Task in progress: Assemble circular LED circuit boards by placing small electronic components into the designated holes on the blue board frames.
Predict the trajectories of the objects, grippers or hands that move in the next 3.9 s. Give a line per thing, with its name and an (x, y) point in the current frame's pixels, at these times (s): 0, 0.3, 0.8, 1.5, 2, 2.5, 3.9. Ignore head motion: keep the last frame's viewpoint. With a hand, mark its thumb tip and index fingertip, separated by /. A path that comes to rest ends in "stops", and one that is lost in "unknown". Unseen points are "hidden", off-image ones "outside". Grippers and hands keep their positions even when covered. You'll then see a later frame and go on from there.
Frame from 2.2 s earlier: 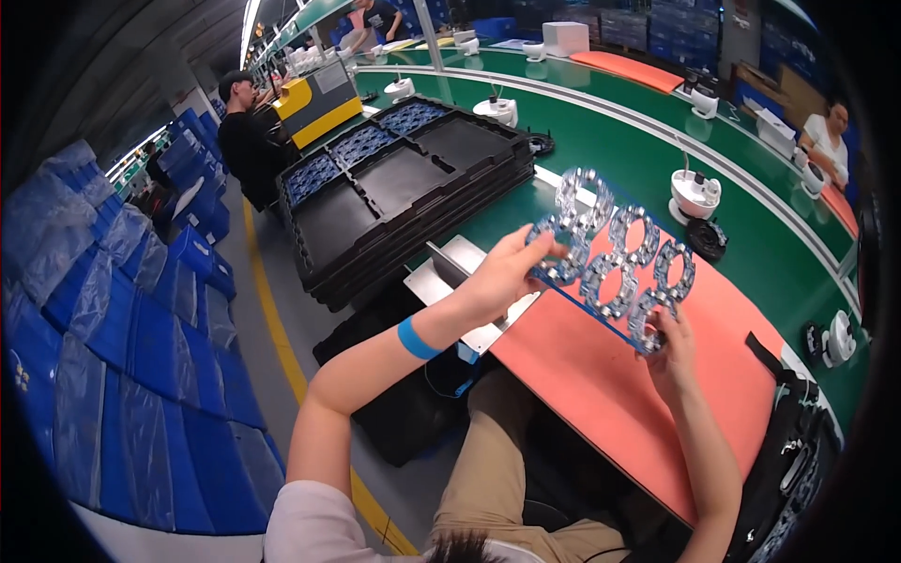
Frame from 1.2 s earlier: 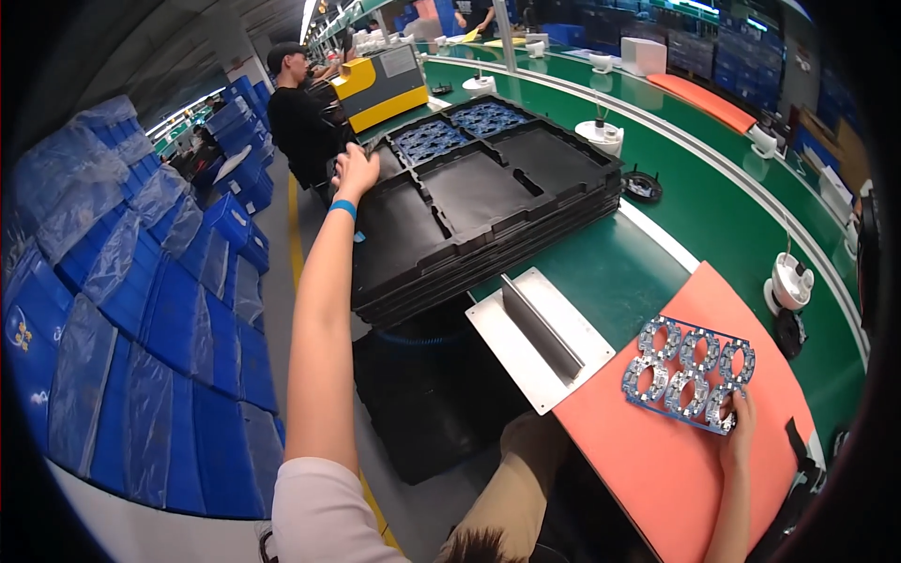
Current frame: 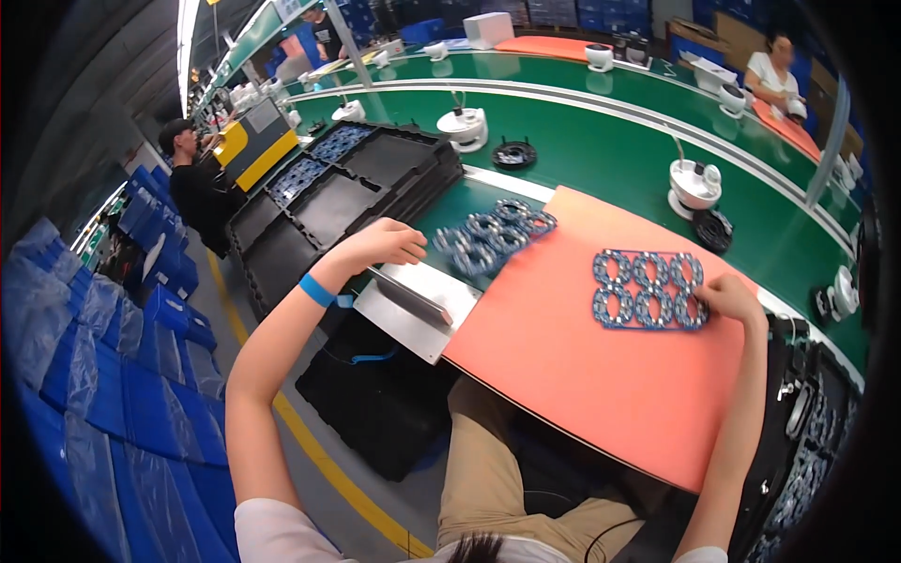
blue six-ring circuit board panel: (649, 290) (639, 288) (650, 299) (649, 296) (667, 294) (678, 287) (678, 287)
blue six-ring circuit board panel: (297, 179) (297, 179) (297, 179) (470, 243) (540, 301) (567, 328) (584, 346)
left hand: (418, 235)/(422, 246) (295, 187)/(293, 191) (301, 189)/(285, 192) (368, 212)/(385, 236) (472, 277)/(487, 287) (542, 245)/(573, 248) (563, 252)/(597, 274)
right hand: (698, 291)/(708, 307) (673, 275)/(684, 278) (675, 294)/(687, 297) (663, 294)/(683, 264) (653, 270)/(655, 251) (618, 314)/(623, 316) (607, 292)/(604, 278)

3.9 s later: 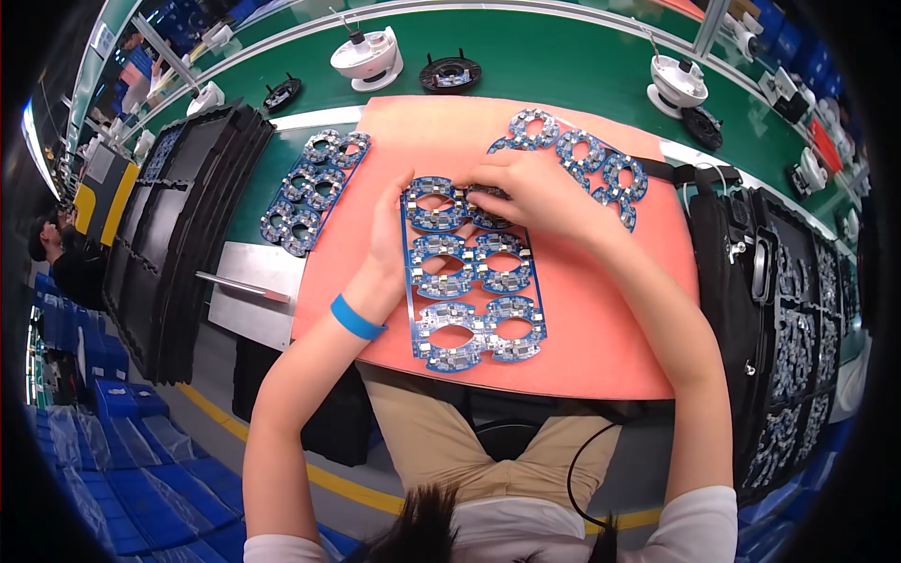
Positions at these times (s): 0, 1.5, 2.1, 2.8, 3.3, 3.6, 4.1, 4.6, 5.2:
blue six-ring circuit board panel: (472, 273) (488, 282) (481, 278) (468, 281) (467, 296) (459, 285) (450, 282) (449, 275) (444, 267)
left hand: (408, 168)/(461, 180) (407, 170)/(458, 180) (408, 181)/(454, 184) (398, 234)/(426, 193) (423, 300)/(425, 233) (414, 289)/(427, 239) (422, 307)/(443, 229) (421, 292)/(425, 228) (397, 270)/(422, 236)
right hand: (481, 198)/(471, 183) (434, 212)/(430, 201) (456, 209)/(454, 200) (469, 200)/(465, 191) (478, 208)/(472, 193) (476, 203)/(465, 188) (487, 210)/(480, 200) (473, 212)/(466, 205) (491, 191)/(489, 180)

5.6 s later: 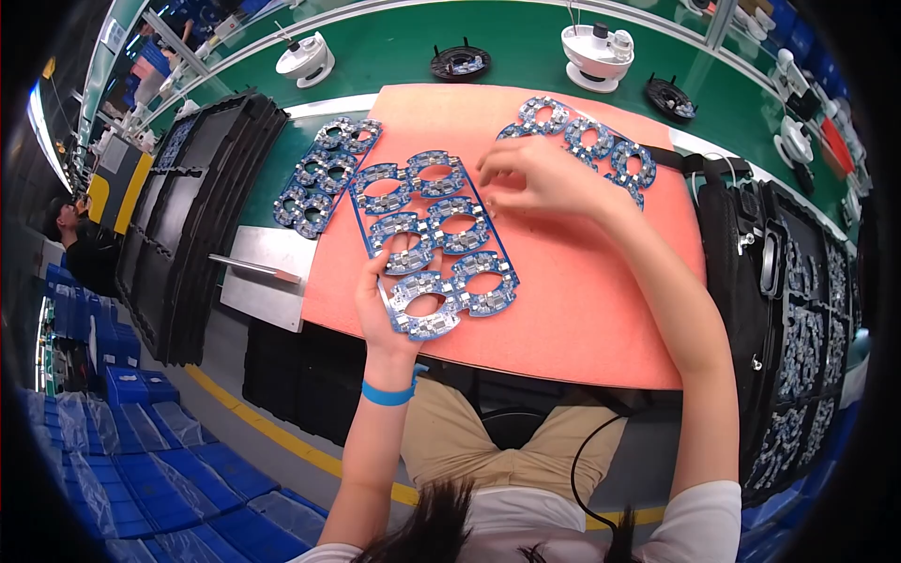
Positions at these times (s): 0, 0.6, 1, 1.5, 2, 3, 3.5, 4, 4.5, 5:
blue six-ring circuit board panel: (434, 242) (436, 242) (438, 242) (442, 241) (448, 241) (452, 241) (454, 241) (450, 237) (444, 235) (437, 234)
left hand: (384, 252)/(406, 217) (406, 269)/(417, 224) (389, 244)/(420, 218) (378, 236)/(428, 210) (378, 235)/(430, 211) (373, 232)/(431, 210) (381, 233)/(429, 210) (380, 235)/(435, 215) (371, 233)/(421, 208) (371, 232)/(419, 205)
right hand: (497, 196)/(491, 182) (485, 210)/(485, 195) (469, 215)/(465, 201) (449, 221)/(445, 208) (429, 224)/(421, 215) (415, 238)/(409, 225) (433, 241)/(430, 224) (458, 234)/(447, 221) (467, 227)/(460, 219) (477, 218)/(467, 208)

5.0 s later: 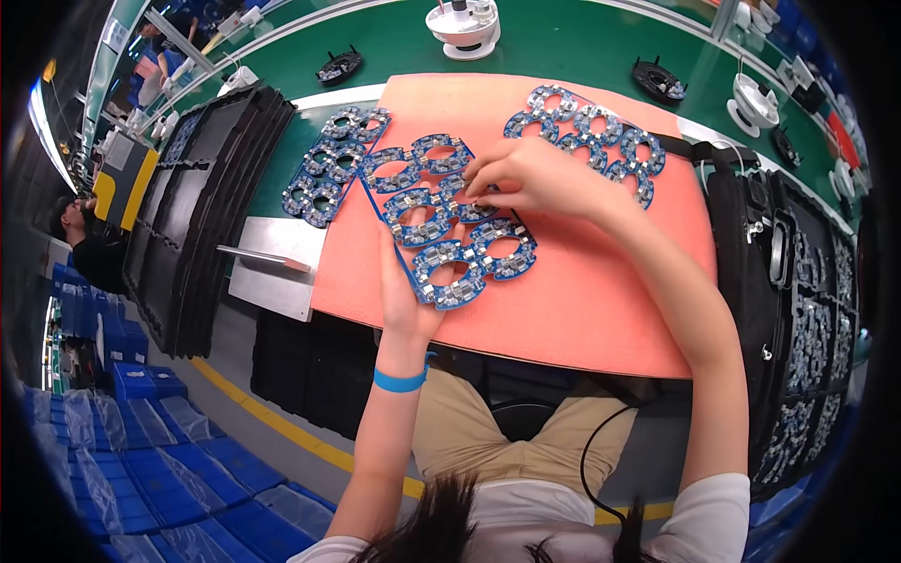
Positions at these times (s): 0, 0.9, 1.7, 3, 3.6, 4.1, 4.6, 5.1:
blue six-ring circuit board panel: (446, 220) (438, 192) (426, 188) (438, 187) (435, 188) (417, 187) stops
left hand: (381, 218)/(428, 191) (448, 272)/(413, 200) (460, 258)/(439, 204) (463, 256)/(450, 216) (466, 260)/(445, 212) (456, 258)/(437, 198) (453, 257)/(434, 201) (450, 255)/(424, 195)
right hand: (487, 204)/(477, 194) (496, 201)/(488, 192) (469, 228)/(466, 215) (417, 248)/(415, 234) (438, 233)/(439, 224) (462, 237)/(455, 221) (463, 239)/(463, 224) (497, 210)/(490, 197)

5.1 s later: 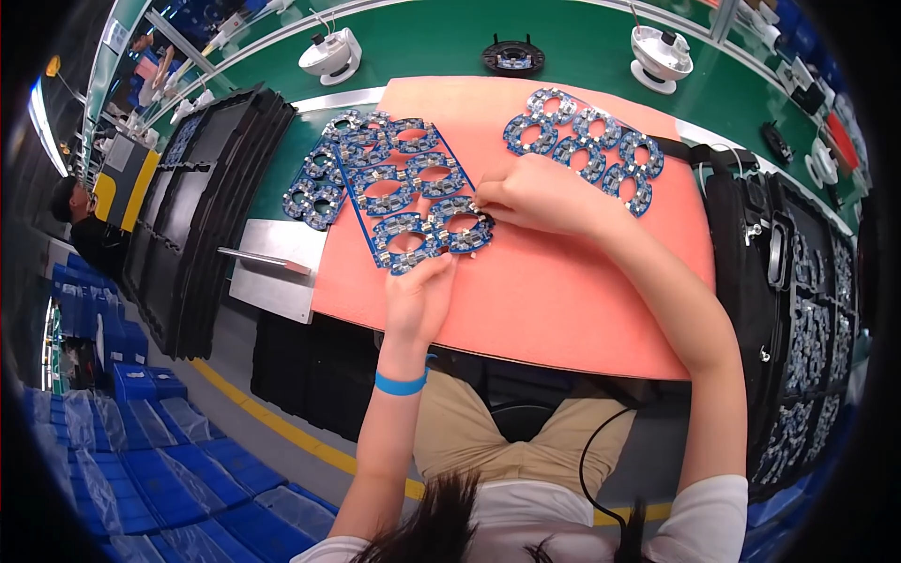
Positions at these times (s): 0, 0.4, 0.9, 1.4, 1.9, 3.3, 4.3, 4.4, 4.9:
blue six-ring circuit board panel: (411, 191) (410, 193) (409, 193) (406, 195) (410, 192) (418, 135) (435, 140) (427, 134) (421, 149)
left hand: (449, 258)/(423, 198) (449, 258)/(424, 198) (450, 256)/(425, 199) (454, 259)/(435, 212) (451, 259)/(432, 203) (429, 236)/(390, 176) (424, 234)/(411, 181) (419, 226)/(412, 168) (408, 239)/(399, 166)
right hand: (496, 213)/(489, 200) (491, 224)/(491, 205) (480, 233)/(470, 219) (448, 242)/(441, 228) (458, 225)/(432, 210) (457, 135)/(437, 86) (453, 110)/(447, 98) stops

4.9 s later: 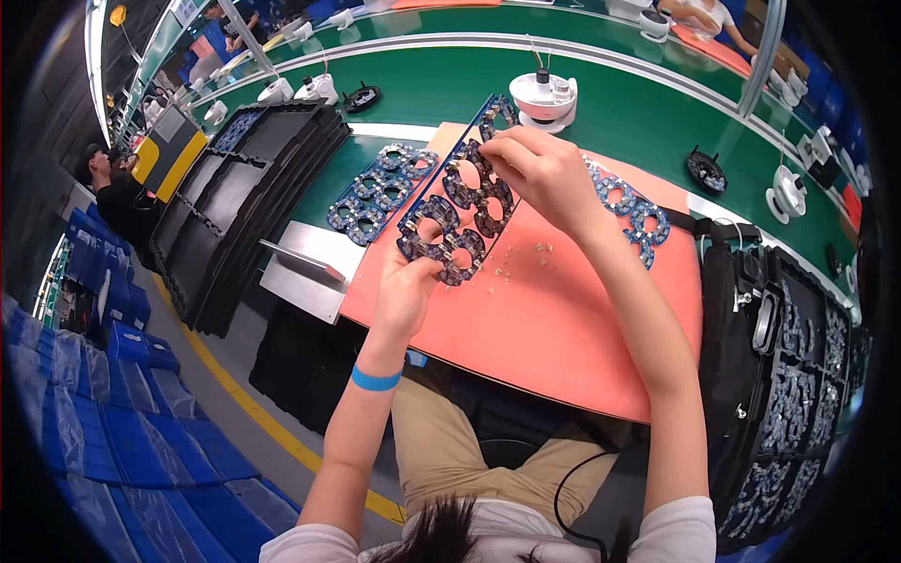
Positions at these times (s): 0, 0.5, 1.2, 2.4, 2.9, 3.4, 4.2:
blue six-ring circuit board panel: (462, 193) (374, 247) (244, 303) (287, 208) (295, 208) (327, 206) (161, 282)
left hand: (438, 266)/(440, 203) (339, 309)/(321, 256) (240, 369)/(214, 339) (235, 184)/(249, 191) (239, 183)/(253, 191) (278, 175)/(278, 187) (189, 242)/(202, 236)
right hand: (491, 161)/(489, 150) (511, 210)/(510, 207) (378, 260)/(384, 261) (322, 252)/(348, 256) (326, 253)/(350, 257) (338, 237)/(351, 259) (360, 273)/(354, 265)

